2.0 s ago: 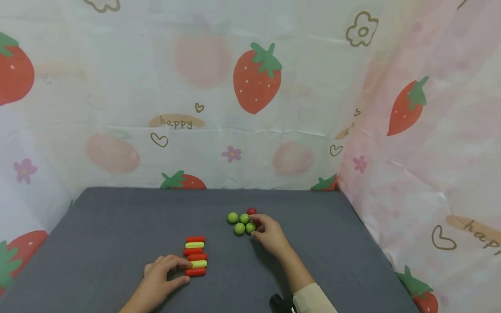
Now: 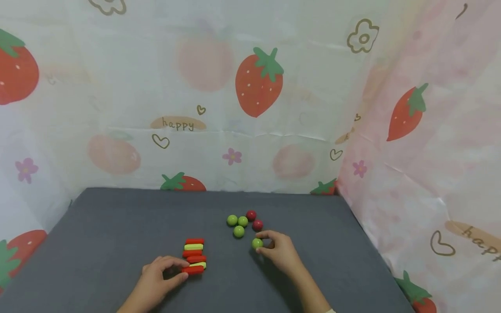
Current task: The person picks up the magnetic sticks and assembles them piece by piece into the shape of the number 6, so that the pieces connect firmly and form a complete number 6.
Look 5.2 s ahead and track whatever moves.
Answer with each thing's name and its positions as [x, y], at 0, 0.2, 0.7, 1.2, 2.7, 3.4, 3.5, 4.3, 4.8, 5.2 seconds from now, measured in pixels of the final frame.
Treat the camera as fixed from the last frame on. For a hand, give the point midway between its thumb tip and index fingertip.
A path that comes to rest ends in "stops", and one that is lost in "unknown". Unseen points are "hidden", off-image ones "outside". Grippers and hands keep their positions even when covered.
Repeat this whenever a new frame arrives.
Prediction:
red magnetic stick: [193, 270] [196, 267] [216, 250] [233, 246] [246, 251] stops
green magnetic ball: [239, 231] [239, 231] [239, 231] [239, 231] [239, 231] [239, 231] [239, 231] [239, 232] [235, 233] [230, 243]
left hand: [192, 262] [193, 259] [214, 243] [230, 238] [242, 244] [241, 238] [239, 233] [238, 225] [235, 228] [232, 237]

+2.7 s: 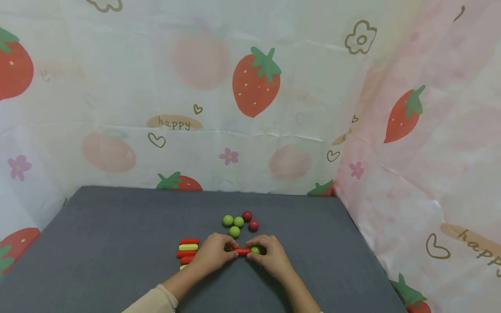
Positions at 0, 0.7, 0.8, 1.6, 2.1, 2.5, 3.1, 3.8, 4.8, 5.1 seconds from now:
green magnetic ball: [234, 231] [234, 231] [234, 231] [235, 232] [231, 234] [226, 244] [227, 252] stops
left hand: [237, 245] [237, 239] [235, 234] [234, 225] [231, 228] [227, 238] [227, 245] [228, 246] [195, 259] [192, 265]

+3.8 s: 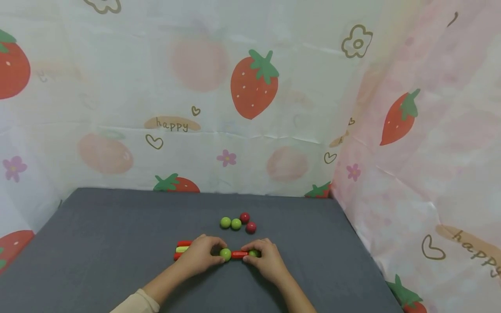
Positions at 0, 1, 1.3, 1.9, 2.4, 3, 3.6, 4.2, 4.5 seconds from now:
yellow magnetic stick: [188, 269] [188, 269] [188, 270] [192, 270] [202, 269] [211, 264] [215, 261] [219, 260] [220, 261]
left hand: [225, 248] [192, 261] [189, 267] [192, 266] [200, 263] [208, 260] [212, 258] [218, 257] [219, 255]

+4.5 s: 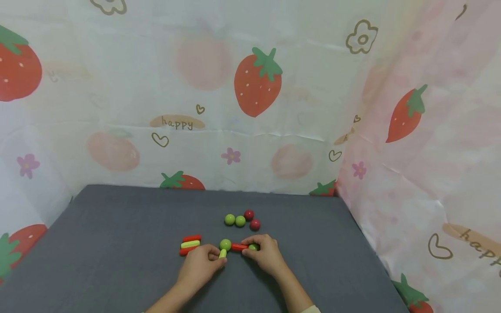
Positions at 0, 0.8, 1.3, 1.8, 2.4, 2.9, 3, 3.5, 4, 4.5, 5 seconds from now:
red magnetic ball: [254, 224] [254, 224] [254, 224] [255, 224] [255, 222] [249, 240] [245, 248] [233, 276] [231, 277] [231, 273] [229, 273]
right hand: [239, 241] [244, 233] [256, 215] [253, 219] [253, 217] [246, 235] [243, 241] [233, 266] stops

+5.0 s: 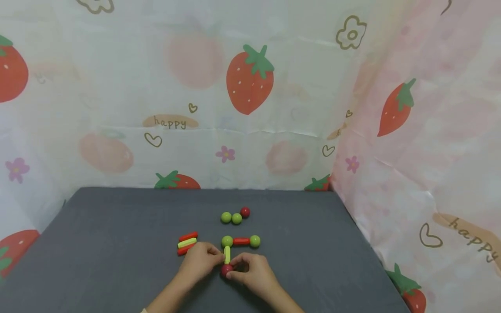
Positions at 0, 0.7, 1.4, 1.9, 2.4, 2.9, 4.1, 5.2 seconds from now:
green magnetic ball: [255, 241] [255, 241] [251, 237] [250, 237] [251, 237] [250, 234] [246, 230] [246, 230]
red magnetic stick: [241, 242] [241, 242] [237, 239] [237, 239] [237, 239] [237, 235] [232, 231] [232, 231]
green magnetic ball: [227, 242] [227, 242] [223, 239] [223, 240] [223, 240] [223, 236] [219, 230] [219, 230]
yellow magnetic stick: [227, 255] [227, 255] [223, 252] [224, 253] [223, 252] [223, 249] [219, 243] [219, 243]
red magnetic ball: [226, 270] [226, 270] [225, 268] [224, 269] [225, 269] [224, 264] [219, 257] [218, 256]
red magnetic stick: [191, 254] [196, 252] [195, 252] [195, 254] [194, 255] [197, 258] [206, 267] [216, 270]
left hand: [223, 251] [198, 250] [194, 249] [193, 251] [194, 253] [196, 255] [205, 264] [215, 269]
right hand: [227, 262] [227, 262] [225, 259] [225, 260] [226, 259] [225, 256] [219, 249] [219, 248]

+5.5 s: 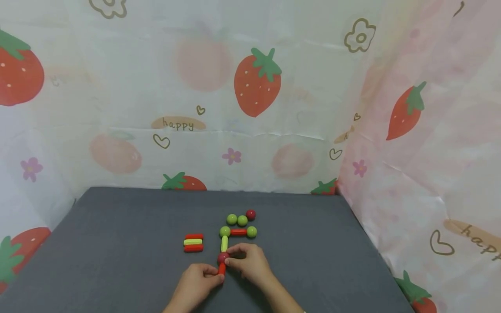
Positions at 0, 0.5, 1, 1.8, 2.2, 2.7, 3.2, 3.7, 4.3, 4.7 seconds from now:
red magnetic ball: [250, 214] [250, 214] [250, 214] [250, 214] [251, 215] [252, 209] [244, 219] [239, 246] [232, 275] [228, 289]
right hand: [224, 250] [224, 249] [235, 232] [247, 207] [248, 210] [248, 204] [241, 214] [237, 239] [232, 264] [228, 276]

